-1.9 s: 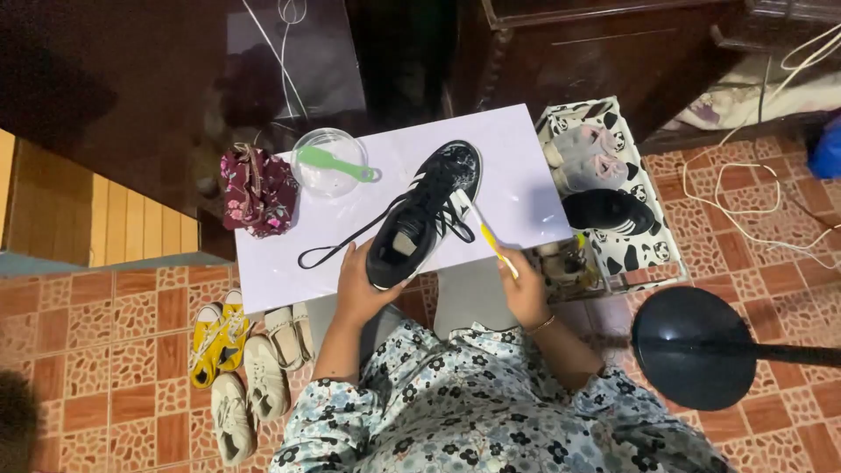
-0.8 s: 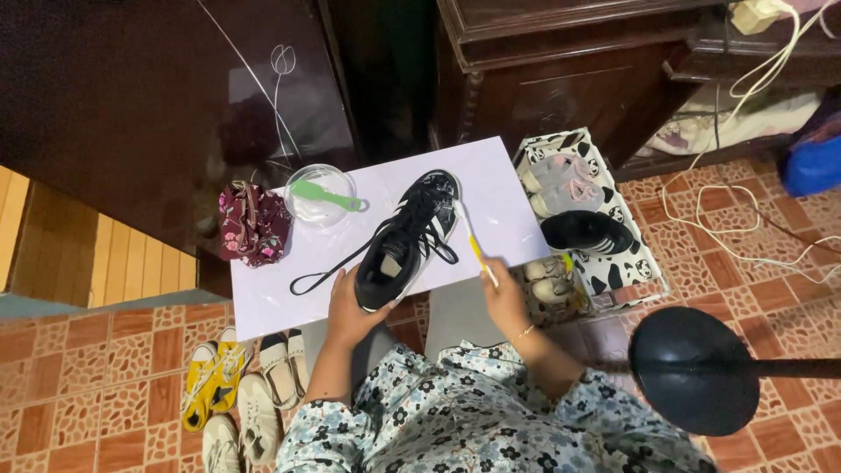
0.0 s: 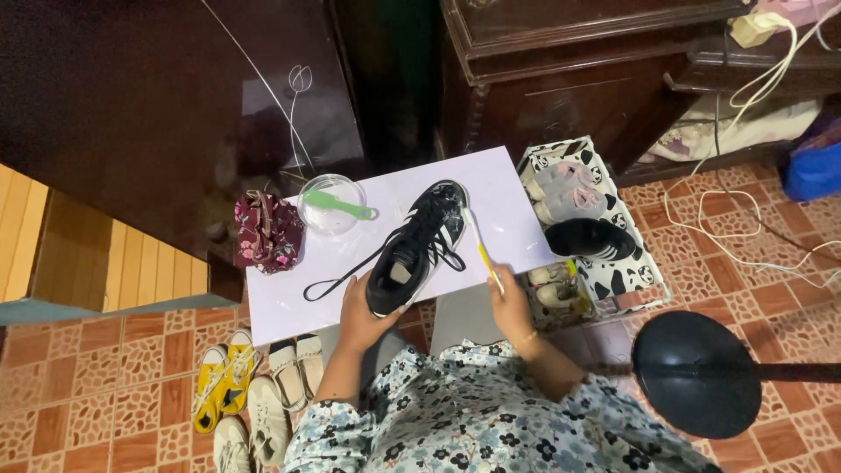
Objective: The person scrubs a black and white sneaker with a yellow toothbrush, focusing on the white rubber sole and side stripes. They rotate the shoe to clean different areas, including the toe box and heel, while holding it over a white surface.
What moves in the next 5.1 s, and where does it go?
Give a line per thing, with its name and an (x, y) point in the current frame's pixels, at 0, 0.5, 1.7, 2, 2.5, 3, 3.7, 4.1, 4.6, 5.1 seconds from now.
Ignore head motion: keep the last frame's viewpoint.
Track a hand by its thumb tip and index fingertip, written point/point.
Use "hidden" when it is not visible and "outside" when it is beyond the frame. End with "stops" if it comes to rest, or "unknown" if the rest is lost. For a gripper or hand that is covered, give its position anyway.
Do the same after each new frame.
yellow and white toothbrush: (484, 252) (497, 223) (367, 189) (367, 195) (478, 180) (482, 198) (470, 199) (460, 198) (452, 210) (470, 197)
left hand: (408, 309)/(382, 270) (400, 296)/(386, 251) (383, 294)/(397, 271) (381, 287)/(396, 267) (383, 289)/(395, 268) (381, 290)/(397, 268) (378, 295)/(395, 267) (379, 295)/(396, 270) stops
right hand: (489, 279)/(488, 269) (514, 252)/(509, 232) (388, 198)/(385, 192) (383, 203)/(383, 199) (497, 201)/(491, 191) (496, 227)/(486, 208) (480, 226)/(473, 211) (479, 228)/(467, 215) (473, 242)/(463, 228) (488, 227)/(481, 211)

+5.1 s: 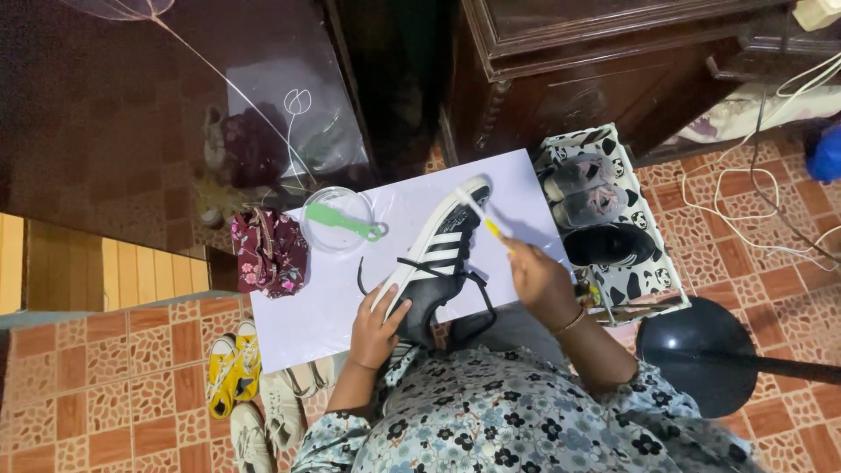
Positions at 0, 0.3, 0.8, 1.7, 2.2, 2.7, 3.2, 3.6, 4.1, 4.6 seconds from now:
yellow and white toothbrush: (490, 225) (458, 255) (509, 218) (495, 242) (515, 234) (495, 234) (494, 230) stops
left hand: (395, 315)/(412, 300) (393, 318)/(411, 299) (393, 323)/(410, 301) (403, 322)/(398, 292) (413, 326)/(383, 285) (415, 325)/(385, 284) (415, 318)/(384, 279) stops
right hand: (510, 259)/(502, 241) (487, 284)/(473, 269) (524, 250)/(516, 231) (510, 276)/(504, 257) (528, 262)/(521, 243) (512, 260)/(500, 242) (514, 255)/(501, 238) stops

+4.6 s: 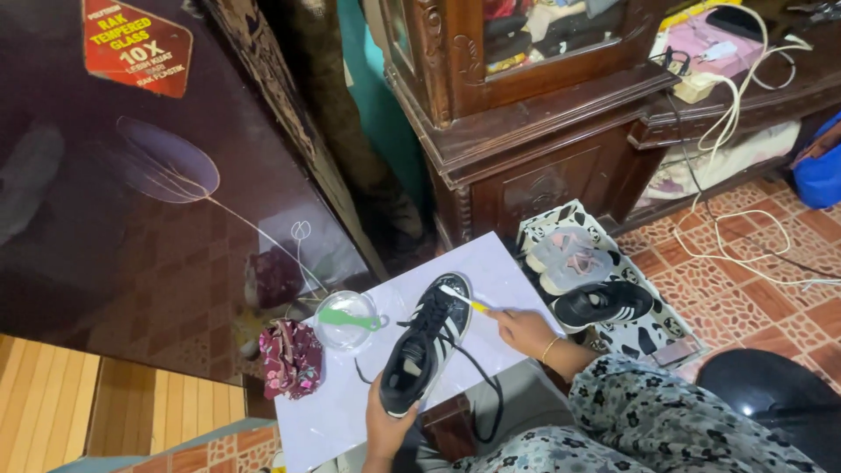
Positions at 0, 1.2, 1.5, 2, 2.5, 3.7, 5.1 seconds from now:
yellow and white toothbrush: (476, 305) (478, 318) (480, 315) (493, 335) (484, 362) (494, 365) (484, 351)
right hand: (501, 326)/(483, 311) (499, 340)/(487, 327) (500, 338)/(490, 324) (513, 358)/(504, 343) (504, 388)/(493, 371) (517, 392)/(507, 378) (498, 377)/(491, 360)

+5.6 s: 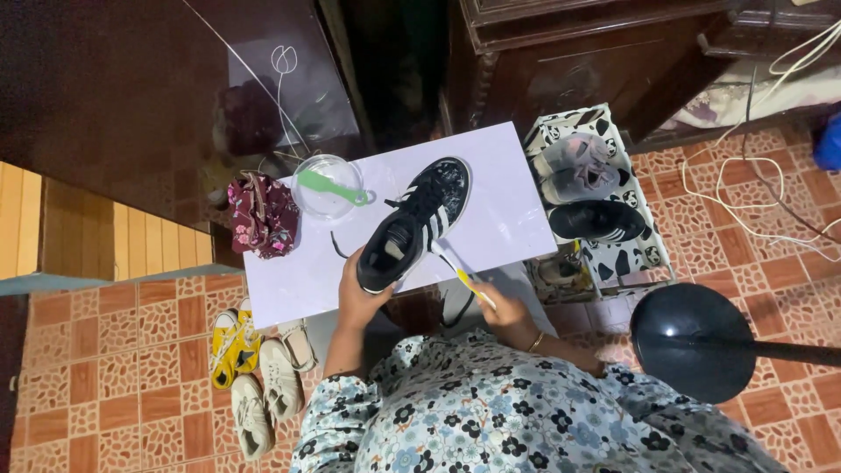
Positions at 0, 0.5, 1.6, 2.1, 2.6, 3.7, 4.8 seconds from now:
black sneaker with white stripes: (415, 223) (415, 224) (433, 228) (429, 224) (427, 225) (415, 239) (433, 225)
yellow and white toothbrush: (464, 276) (475, 260) (490, 218) (474, 236) (469, 232) (361, 182) (461, 238)
left hand: (395, 284)/(368, 245) (396, 285)/(368, 246) (381, 270)/(383, 244) (380, 273)/(380, 241) (411, 302)/(379, 242) (406, 291)/(379, 245) (406, 290)/(382, 244)
right hand: (481, 303)/(474, 288) (487, 285)/(482, 267) (507, 246)/(502, 232) (493, 265)/(486, 251) (486, 257)/(477, 242) (380, 188)/(377, 182) (495, 257)/(473, 244)

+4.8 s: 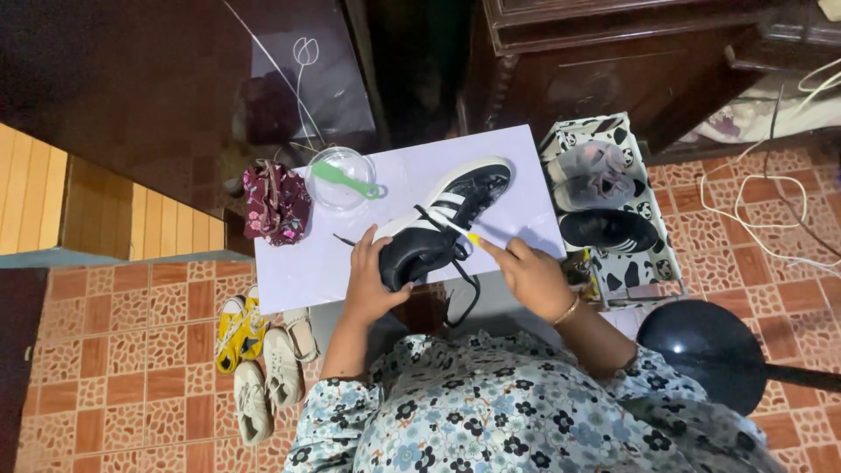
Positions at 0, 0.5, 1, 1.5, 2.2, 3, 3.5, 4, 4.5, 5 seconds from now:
yellow and white toothbrush: (470, 236) (514, 218) (481, 235) (498, 204) (488, 217) (511, 195) (501, 207) (491, 214) (520, 197) (522, 190)
left hand: (413, 286)/(391, 238) (410, 284)/(391, 237) (413, 285)/(393, 238) (423, 298)/(403, 255) (436, 280)/(417, 243) stops
right hand: (503, 258)/(482, 243) (535, 244)/(520, 226) (507, 259)/(492, 244) (520, 233)/(506, 211) (508, 245)/(498, 227) (522, 223)/(517, 204) (516, 237)/(509, 218) (509, 242)/(499, 225) (534, 224)/(528, 204) (535, 220)/(530, 199)

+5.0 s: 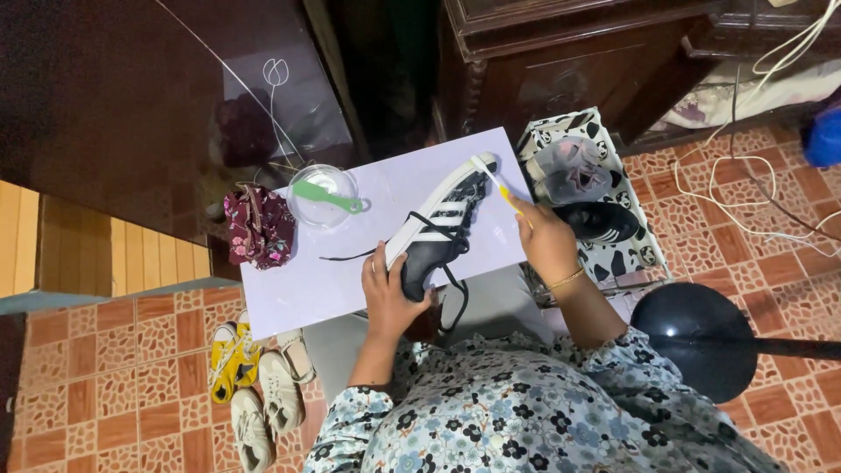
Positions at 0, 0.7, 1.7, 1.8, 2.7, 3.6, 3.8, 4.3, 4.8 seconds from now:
black sneaker with white stripes: (440, 223) (442, 224) (440, 223) (440, 224) (443, 222) (427, 235) (430, 235) (434, 226) (431, 210)
yellow and white toothbrush: (502, 189) (500, 193) (453, 235) (464, 220) (472, 246) (363, 186) (362, 192) (428, 184) (463, 262)
left hand: (426, 289)/(404, 253) (426, 289)/(404, 254) (425, 289)/(403, 252) (426, 289)/(404, 253) (425, 290)/(399, 252) (424, 294)/(398, 253) (423, 294)/(398, 253) (423, 292)/(397, 250) (420, 284)/(388, 240)
right hand: (518, 217)/(511, 198) (517, 221)/(509, 200) (474, 253)/(462, 240) (488, 243)/(474, 227) (492, 270)/(482, 258) (391, 194)/(379, 189) (385, 195)/(375, 189) (451, 196)/(437, 190) (483, 278)/(470, 267)

